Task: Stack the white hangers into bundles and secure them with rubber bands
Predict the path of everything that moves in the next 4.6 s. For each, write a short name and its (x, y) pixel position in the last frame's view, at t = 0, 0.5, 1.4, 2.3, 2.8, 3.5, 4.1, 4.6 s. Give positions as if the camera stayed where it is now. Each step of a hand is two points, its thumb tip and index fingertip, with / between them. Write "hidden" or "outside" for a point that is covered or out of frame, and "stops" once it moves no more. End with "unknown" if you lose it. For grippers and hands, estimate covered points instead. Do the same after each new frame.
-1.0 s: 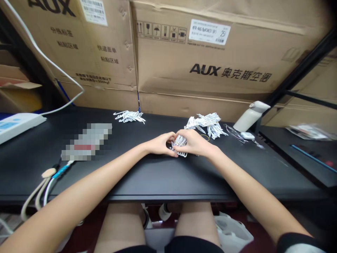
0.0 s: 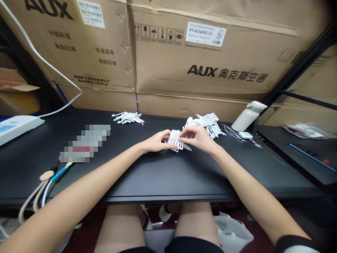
left hand: (178, 147)/(176, 141) (178, 145)/(174, 139) (177, 142)/(176, 133) (177, 141)/(176, 142) (173, 136)/(174, 135) (174, 139)/(173, 137) (176, 137)/(174, 139) (173, 136)/(172, 134)
right hand: (180, 140)/(181, 139) (181, 146)/(183, 142) (180, 132)/(176, 128) (177, 135)/(176, 133) (176, 138)/(177, 125) (183, 136)/(181, 137) (180, 138)/(181, 140) (184, 133)/(180, 135)

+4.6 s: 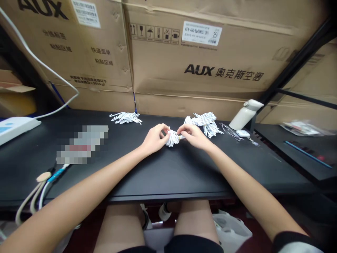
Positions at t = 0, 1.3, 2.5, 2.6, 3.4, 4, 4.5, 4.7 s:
bundle of white plastic hangers: (173, 138) (168, 133) (165, 139) (165, 139) (164, 141) (162, 135) (172, 123) (171, 123)
left hand: (171, 136)/(170, 133) (171, 136)/(172, 131) (169, 127)/(171, 131) (170, 128)/(171, 130) (169, 130)/(170, 131) (164, 120)/(167, 127) (159, 123)/(157, 123) (159, 125)/(156, 122)
right hand: (181, 132)/(178, 134) (176, 132)/(176, 133) (168, 137)/(168, 141) (167, 136)/(168, 141) (175, 129)/(172, 143) (173, 132)/(174, 133) (182, 125)/(182, 125) (180, 127)/(180, 126)

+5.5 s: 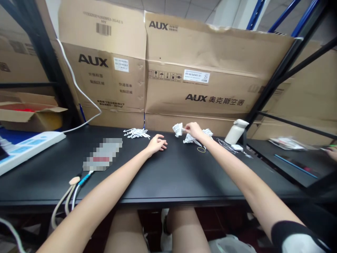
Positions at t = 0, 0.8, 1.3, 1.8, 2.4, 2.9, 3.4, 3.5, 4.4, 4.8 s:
bundle of white plastic hangers: (179, 129) (184, 132) stops
small pile of loose white hangers: (136, 133) (136, 133) (141, 133) (157, 140) (166, 147) stops
left hand: (166, 141)/(164, 138) (166, 140)/(166, 140) (147, 132)/(139, 130) (160, 141)/(156, 138) (170, 154)/(171, 143) (171, 154)/(170, 150) (170, 153)/(171, 148) (169, 152)/(170, 147) (157, 144)/(156, 141) (158, 143)/(157, 141)
right hand: (185, 131)/(185, 133) (184, 133)/(180, 133) (182, 144)/(179, 143) (179, 147)/(175, 143) (177, 149)/(174, 149) (173, 152)/(174, 152) (176, 150)/(174, 151) (178, 148)/(176, 150) stops

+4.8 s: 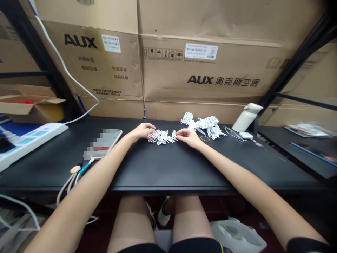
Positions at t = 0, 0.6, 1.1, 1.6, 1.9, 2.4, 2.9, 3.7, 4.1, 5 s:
small stack of white plastic hangers: hidden (171, 129) (162, 123) (167, 128) (165, 125) (167, 127) (169, 129) (169, 129) (166, 127) (169, 129)
left hand: (157, 132)/(156, 130) (172, 131)/(170, 125) (165, 123)/(163, 122) (170, 130)/(168, 129) (168, 126)/(166, 127) (170, 129)/(168, 127) (172, 132)/(170, 129) (171, 131)/(171, 127) (170, 127)/(169, 122) (172, 130)/(172, 126)
right hand: (176, 138)/(176, 136) (174, 135)/(174, 135) (176, 134)/(176, 133) (176, 139)/(176, 137) (184, 138)/(183, 134) (188, 127)/(189, 124) (183, 128)/(184, 126) (175, 137)/(177, 133) (179, 136)/(178, 137) (182, 129)/(180, 128)

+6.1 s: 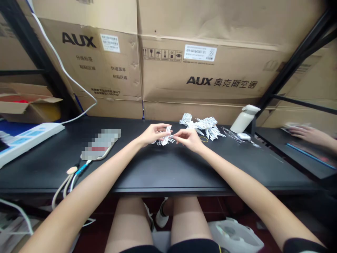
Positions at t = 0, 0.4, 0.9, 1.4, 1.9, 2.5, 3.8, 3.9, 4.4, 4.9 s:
small stack of white plastic hangers: (167, 133) (161, 128) (158, 127) (161, 128) (164, 130) (166, 134) (168, 136) (168, 136) (169, 140) (168, 142)
left hand: (171, 134)/(172, 127) (165, 125)/(165, 121) (162, 124)/(162, 120) (164, 126)/(164, 122) (167, 130)/(169, 125) (170, 133)/(171, 127) (173, 134)/(175, 128) (173, 134)/(174, 129) (175, 140)/(177, 134) (175, 140)/(177, 135)
right hand: (173, 138)/(174, 139) (176, 132)/(174, 134) (172, 143)/(168, 140) (185, 136)/(183, 135) (178, 136)/(178, 133) (175, 138)/(177, 135) (172, 140)/(173, 137) (173, 140)/(173, 138) (171, 141)/(176, 142) (171, 143)/(175, 145)

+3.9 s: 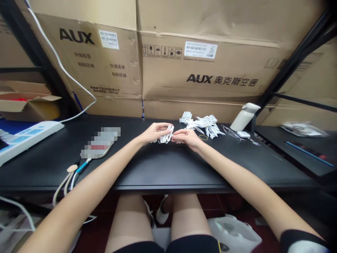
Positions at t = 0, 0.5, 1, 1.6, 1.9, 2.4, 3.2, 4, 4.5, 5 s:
left hand: (172, 132)/(174, 127) (175, 138)/(176, 132) (175, 138)/(177, 134) (174, 135)/(175, 132) (174, 133)/(175, 132) (175, 133)/(178, 133) (174, 131)/(174, 129) (173, 128)/(174, 125) (173, 126)/(173, 124) (174, 133)/(174, 131)
right hand: (172, 138)/(172, 136) (171, 139)/(176, 140) (170, 142)/(175, 143) (169, 140)/(174, 140) (170, 138)/(174, 136) (171, 138)/(174, 135) (170, 138)/(175, 137) (172, 135)/(173, 141) (172, 135)/(173, 140) (173, 133)/(172, 138)

